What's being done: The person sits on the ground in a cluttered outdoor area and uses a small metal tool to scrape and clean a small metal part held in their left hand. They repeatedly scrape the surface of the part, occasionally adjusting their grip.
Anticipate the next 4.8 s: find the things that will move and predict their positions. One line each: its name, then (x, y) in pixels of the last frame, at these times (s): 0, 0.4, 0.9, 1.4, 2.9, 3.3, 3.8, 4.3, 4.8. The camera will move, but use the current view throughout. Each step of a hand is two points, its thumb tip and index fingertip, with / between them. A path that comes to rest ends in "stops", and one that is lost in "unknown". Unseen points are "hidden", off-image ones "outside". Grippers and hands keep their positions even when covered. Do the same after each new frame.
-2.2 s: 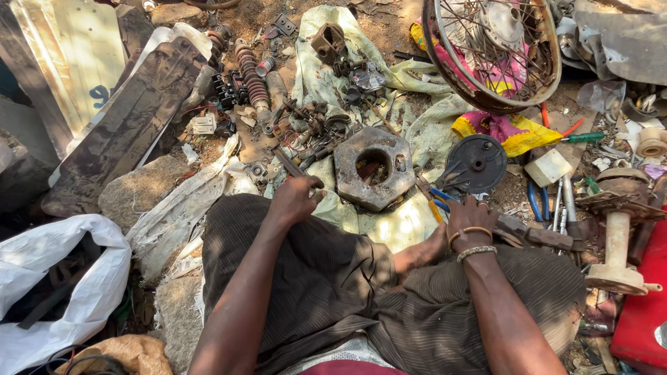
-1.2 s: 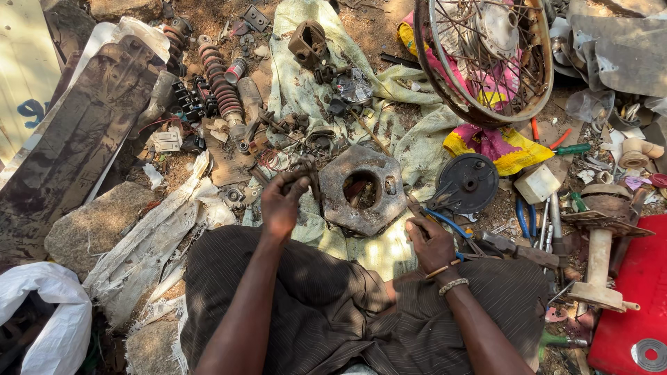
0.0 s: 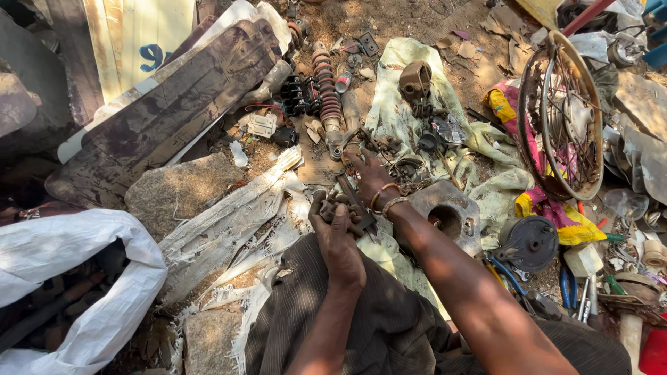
small rusty metal part: (339, 211) (365, 200) (430, 193) (431, 243) (536, 278) (503, 264) (508, 256) (512, 260) (515, 257)
left hand: (343, 209)/(327, 193) (383, 198)/(367, 190) (453, 196)/(431, 184) (417, 228)/(432, 214) (545, 294)/(532, 266) (500, 268)/(498, 244) (512, 264)/(505, 240) (519, 260)/(515, 243) (527, 260)/(518, 242)
right hand: (363, 181)/(351, 155) (442, 190)/(441, 183) (479, 333)/(475, 310) (543, 299)/(537, 286) (546, 288)/(528, 273) (518, 259)/(503, 258) (521, 259)/(515, 252) (521, 264)/(515, 257) (524, 258)/(520, 251)

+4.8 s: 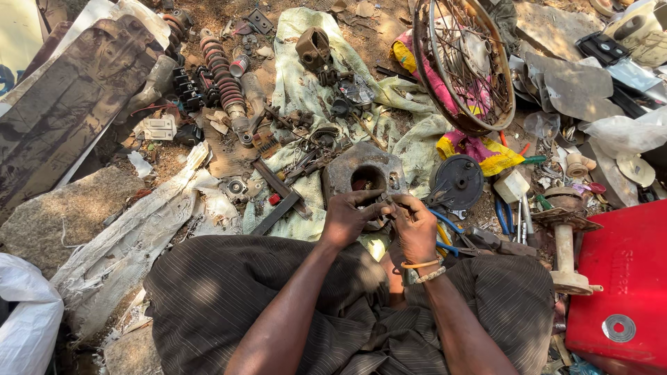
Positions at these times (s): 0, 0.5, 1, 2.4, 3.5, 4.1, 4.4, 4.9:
small rusty metal part: (384, 206) (382, 209) (382, 209) (376, 212) (375, 207) (374, 203) (359, 202) (361, 204)
left hand: (386, 206)/(382, 192) (387, 203)/(382, 190) (388, 202)/(383, 192) (380, 197)/(377, 193) (378, 194)/(371, 190) (372, 192)/(362, 183) (367, 189)/(364, 185) (365, 192)/(360, 185)
right hand: (393, 206)/(392, 200) (393, 202)/(390, 200) (394, 207)/(394, 199) (386, 202)/(383, 203) (380, 203)/(377, 206) (376, 199)/(366, 196) (365, 201)/(362, 196) (365, 205)/(361, 198)

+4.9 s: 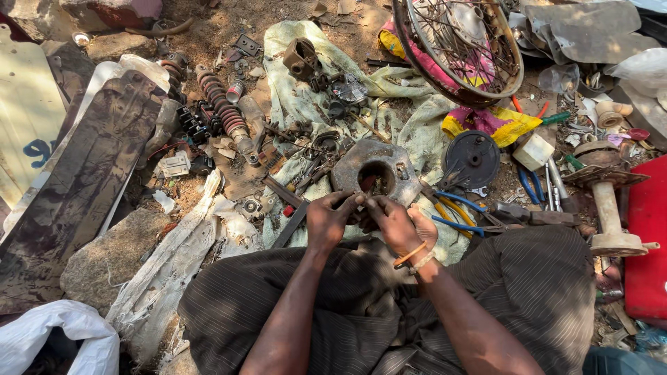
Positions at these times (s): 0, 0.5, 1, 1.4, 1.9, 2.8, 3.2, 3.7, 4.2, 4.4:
small rusty metal part: (362, 208) (361, 203) (361, 205) (361, 205) (364, 209) (371, 210) (377, 210) (369, 212) stops
left hand: (360, 197)/(356, 190) (358, 196)/(355, 191) (356, 196)/(353, 188) (358, 198)/(353, 191) (362, 196)/(358, 188) (366, 199)/(361, 192) (380, 205)/(369, 194) (367, 201)/(355, 191) (373, 206)/(361, 195) (367, 205)/(357, 195)
right hand: (366, 208)/(362, 202) (364, 199)/(364, 196) (368, 203)/(361, 200) (364, 204)/(367, 198) (372, 199)/(363, 198) (382, 200)/(366, 206) (389, 208)/(382, 200) (390, 198)/(369, 203) (381, 207)/(374, 201) (384, 204)/(376, 200)

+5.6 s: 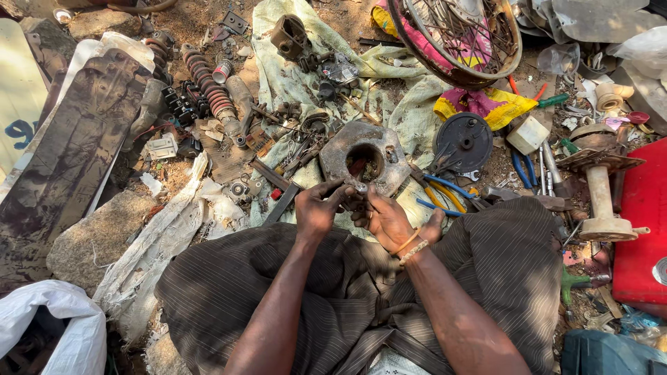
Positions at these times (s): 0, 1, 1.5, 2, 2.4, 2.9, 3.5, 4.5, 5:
small rusty metal part: (355, 200) (350, 200) (354, 198) (353, 202) (354, 206) (327, 175) (316, 196) (336, 202) (296, 194)
left hand: (346, 190)/(344, 182) (362, 208)/(355, 188) (351, 193)/(350, 182) (353, 192)/(352, 182) (348, 192)/(347, 190) (320, 169)/(325, 176) (301, 179)/(320, 185) (330, 189)/(338, 188) (289, 174)/(304, 181)
right hand: (371, 191)/(356, 194) (368, 196)/(361, 194) (372, 191)/(366, 194) (360, 198)/(354, 210) (366, 203)/(362, 206) (345, 186)/(342, 167) (386, 229)/(383, 218) (381, 237)/(377, 232) (579, 294)/(574, 286)

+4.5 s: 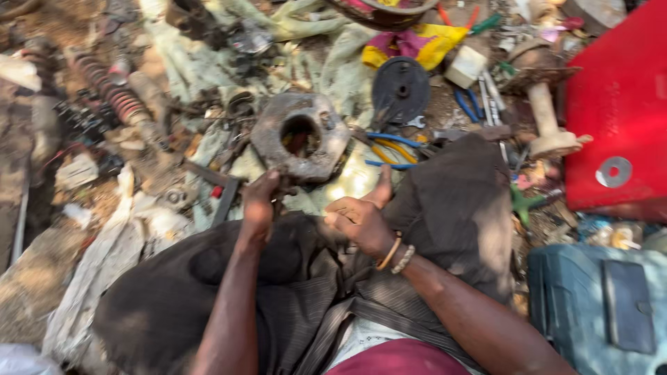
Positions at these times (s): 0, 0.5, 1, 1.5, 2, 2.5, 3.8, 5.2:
small rusty metal part: (279, 187) (237, 186) (262, 188) (256, 188) (265, 185) (263, 180) (287, 186) (315, 191)
slim steel wrench: hidden hidden hidden (436, 145) (437, 142) (443, 111) (312, 168) (311, 163)
left hand: (269, 176)/(280, 171) (223, 167)/(243, 170) (250, 167)/(262, 175) (245, 172)/(256, 172) (258, 171)/(268, 169) (254, 166)/(266, 164) (274, 164)/(289, 187) (308, 172)/(319, 178)
right hand: (329, 216)/(326, 211) (523, 234)/(519, 226) (460, 180)/(460, 180) (445, 120)/(463, 110) (436, 123)/(453, 118) (449, 93)/(455, 90) (308, 168)/(307, 163) (311, 153)/(315, 128)

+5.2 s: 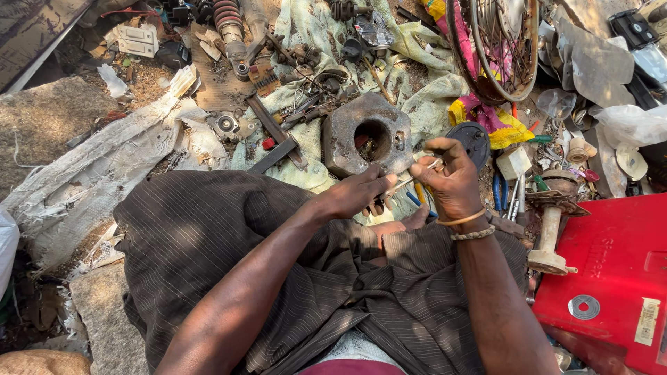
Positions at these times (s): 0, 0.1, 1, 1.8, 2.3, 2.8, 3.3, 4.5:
small rusty metal part: (377, 198) (380, 201) (368, 184) (382, 174) (381, 175) (389, 177) (371, 164) (363, 169)
slim steel wrench: (414, 176) (409, 184) hidden (435, 179) (414, 154) (423, 156) hidden (422, 219)
left hand: (389, 179)/(381, 188) (390, 185)/(382, 192) (371, 171)/(366, 194) (376, 146)/(375, 167) (385, 156)/(384, 161) (390, 156)/(382, 170) (370, 149)/(380, 167) (355, 152)/(356, 164)
right hand: (416, 167)/(429, 147) (430, 153)/(444, 135) (413, 107)/(396, 138) (516, 165)/(473, 183) (454, 114)/(436, 126) (476, 122)/(450, 128) (440, 228)/(407, 234) (397, 206)/(397, 213)

